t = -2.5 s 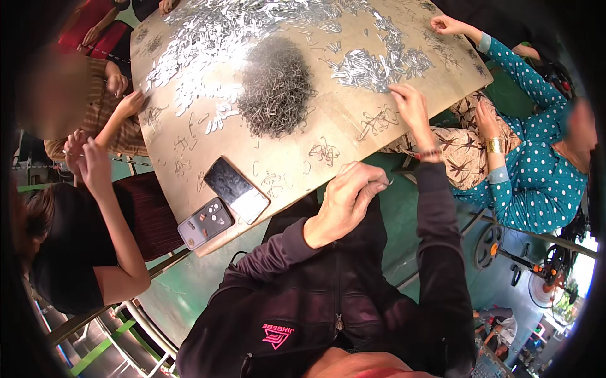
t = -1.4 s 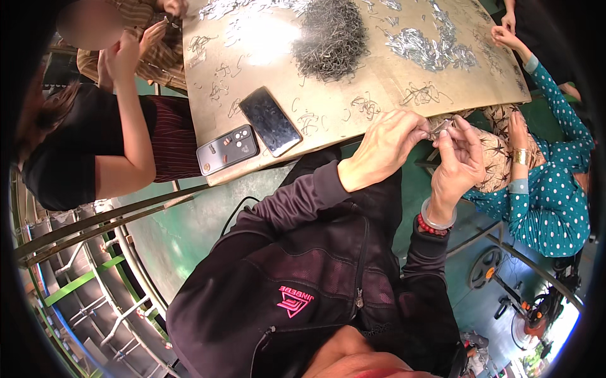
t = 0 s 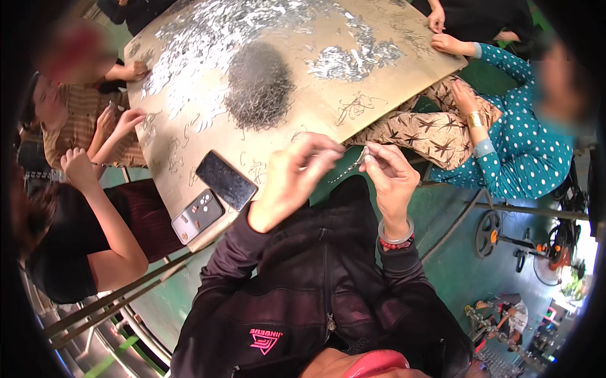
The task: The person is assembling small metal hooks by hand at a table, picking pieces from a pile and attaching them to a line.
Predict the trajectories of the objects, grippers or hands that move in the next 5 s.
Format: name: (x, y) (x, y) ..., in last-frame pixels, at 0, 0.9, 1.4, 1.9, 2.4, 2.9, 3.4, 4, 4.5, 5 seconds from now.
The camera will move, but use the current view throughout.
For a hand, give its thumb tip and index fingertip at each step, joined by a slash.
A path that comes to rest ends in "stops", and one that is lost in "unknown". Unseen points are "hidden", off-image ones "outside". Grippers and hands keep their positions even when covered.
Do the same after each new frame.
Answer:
chain of metal hooks and silver pieces: (350, 167) (371, 150) (375, 143) (379, 137) (348, 157) (344, 174) (351, 171) (342, 166) (380, 133) (363, 156)
left hand: (325, 150)/(327, 146) (362, 154)/(361, 148) (367, 163)/(367, 155) (366, 151)/(365, 143) (327, 156)/(318, 137) (253, 130)/(252, 129) (257, 133)/(255, 131) (304, 108)/(305, 100) (380, 137)/(386, 135) (356, 157)/(357, 152)
right hand: (366, 158)/(369, 143) (381, 82)/(378, 73) (372, 77)/(365, 71) (387, 136)/(388, 117) (377, 150)/(381, 136) (374, 161)/(379, 148) (379, 160)/(382, 149) (382, 142)/(384, 126) (384, 147)/(388, 129) (365, 79)/(360, 76)

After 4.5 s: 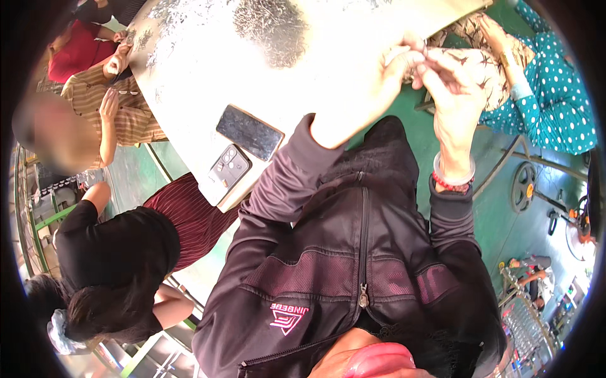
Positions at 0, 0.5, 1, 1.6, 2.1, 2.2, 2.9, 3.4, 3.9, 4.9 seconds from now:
chain of metal hooks and silver pieces: (419, 57) (403, 85) (392, 81) (388, 52) (385, 74) (356, 91) (392, 72) (406, 74) (396, 88) (407, 71)
left hand: (421, 59)/(427, 59) (394, 87)/(395, 80) (384, 90)/(385, 82) (384, 74)/(379, 67) (363, 74)/(355, 58) (315, 70)/(311, 57) (363, 42)/(361, 34) (405, 41)/(399, 33) (387, 87)/(388, 84) (397, 82)/(394, 72)
right hand: (426, 73)/(428, 53) (390, 11)/(384, 8) (381, 17)/(378, 13) (400, 49)/(394, 35) (403, 60)/(405, 43) (404, 58)/(405, 43) (412, 48)/(410, 30) (414, 53)/(413, 33) (388, 16)/(381, 10) (414, 69)/(414, 46)

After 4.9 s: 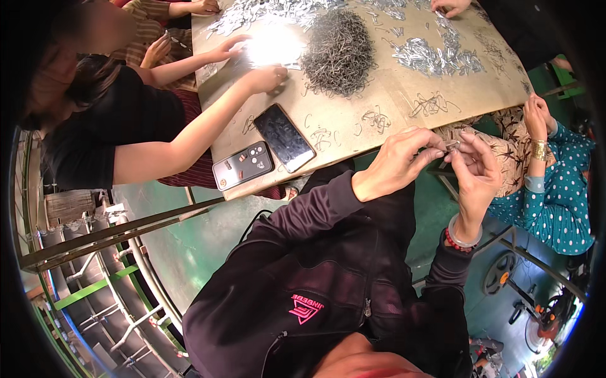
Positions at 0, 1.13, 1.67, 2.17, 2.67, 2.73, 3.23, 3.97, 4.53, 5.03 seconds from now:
chain of metal hooks and silver pieces: (449, 149) (429, 157) (423, 162) (421, 159) (416, 161) (420, 163) (471, 222) outside outside hidden
left hand: (438, 155)/(439, 146) (326, 71)/(322, 72) (330, 40)/(323, 40) (315, 53)/(313, 50) (439, 137)/(441, 132) (440, 145)/(443, 139) (512, 165)/(510, 158) (427, 172)/(426, 172) (408, 153)/(410, 151) (415, 162)/(416, 156)
right hand: (455, 150)/(463, 131) (456, 152)/(464, 137) (449, 156)/(457, 141) (447, 153)/(456, 137) (442, 156)/(449, 141) (444, 156)/(450, 141) (494, 193)/(503, 182) unknown

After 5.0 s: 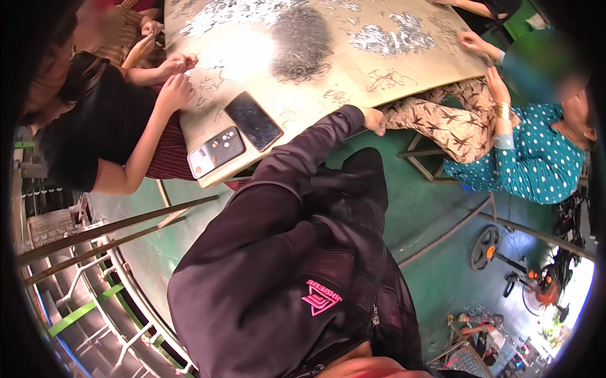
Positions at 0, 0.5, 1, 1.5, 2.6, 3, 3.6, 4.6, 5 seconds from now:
short chain of metal hooks and silver pieces: hidden hidden hidden hidden hidden (360, 66) (369, 78) (363, 84) (380, 86)
left hand: (380, 137)/(381, 132) (330, 68)/(326, 65) (335, 88)/(328, 85) (319, 102)/(322, 99) (347, 89)/(346, 85) (351, 70)/(350, 70) (366, 83)/(365, 78) (359, 87)/(358, 84) (373, 92)/(370, 87)

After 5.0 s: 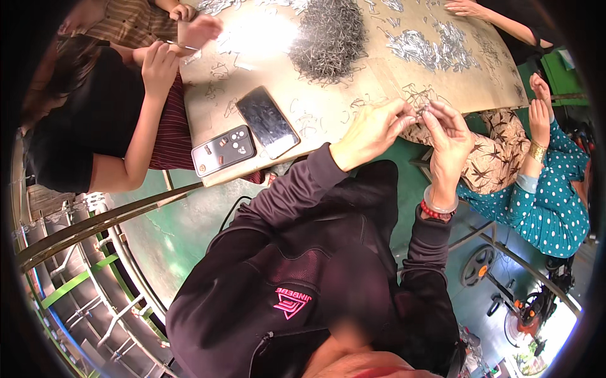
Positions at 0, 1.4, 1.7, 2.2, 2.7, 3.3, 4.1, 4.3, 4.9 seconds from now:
short chain of metal hooks and silver pieces: (419, 114) (426, 145) (420, 145) (424, 140) (408, 133) (422, 128) (425, 146) (418, 153) (424, 151)
left hand: (411, 121)/(409, 113) (287, 49)/(287, 49) (414, 145)/(413, 142) (415, 140)/(418, 135) (398, 136)/(402, 132) (416, 138)/(416, 129) (292, 85)/(294, 81) (293, 88)/(293, 85) (417, 150)/(418, 143)
right hand: (426, 113)/(433, 101) (432, 147)/(437, 138) (420, 150)/(425, 140) (431, 142)/(435, 132) (417, 62)/(413, 59) (430, 122)/(433, 104) (440, 147)/(448, 133) (437, 154)/(444, 140) (421, 158)/(429, 149)

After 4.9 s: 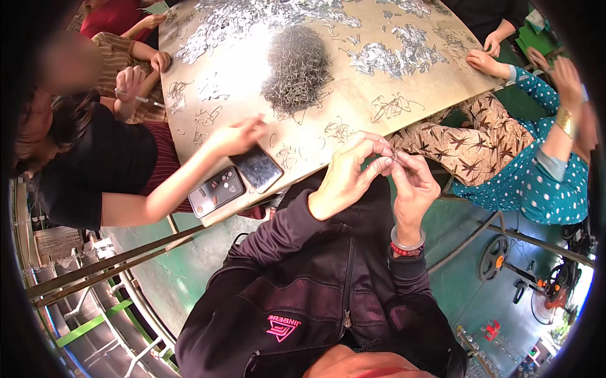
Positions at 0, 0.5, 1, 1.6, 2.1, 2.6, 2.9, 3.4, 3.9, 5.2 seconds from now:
short chain of metal hooks and silver pieces: (393, 157) (381, 159) (371, 161) (393, 151) (380, 155) (384, 165) (396, 166) (378, 165) (393, 163) (411, 141)
small dark wire hook: hidden hidden hidden hidden hidden hidden (283, 113) (363, 138) hidden hidden
left hand: (386, 158)/(385, 150) (374, 164)/(374, 160) (362, 166)/(362, 164) (381, 162)/(380, 154) (311, 121)/(299, 127) (274, 117)/(269, 117) (281, 109)/(282, 107) (357, 146)/(359, 142) (274, 133)/(269, 129) (405, 156)/(406, 147)
right hand: (393, 164)/(398, 153) (380, 69)/(377, 67) (369, 75)/(368, 65) (401, 151)/(404, 136) (401, 150)/(407, 139) (410, 157)/(414, 146) (410, 164)/(416, 152) (398, 159)/(400, 147) (421, 156)/(424, 144) (418, 117)/(417, 103)

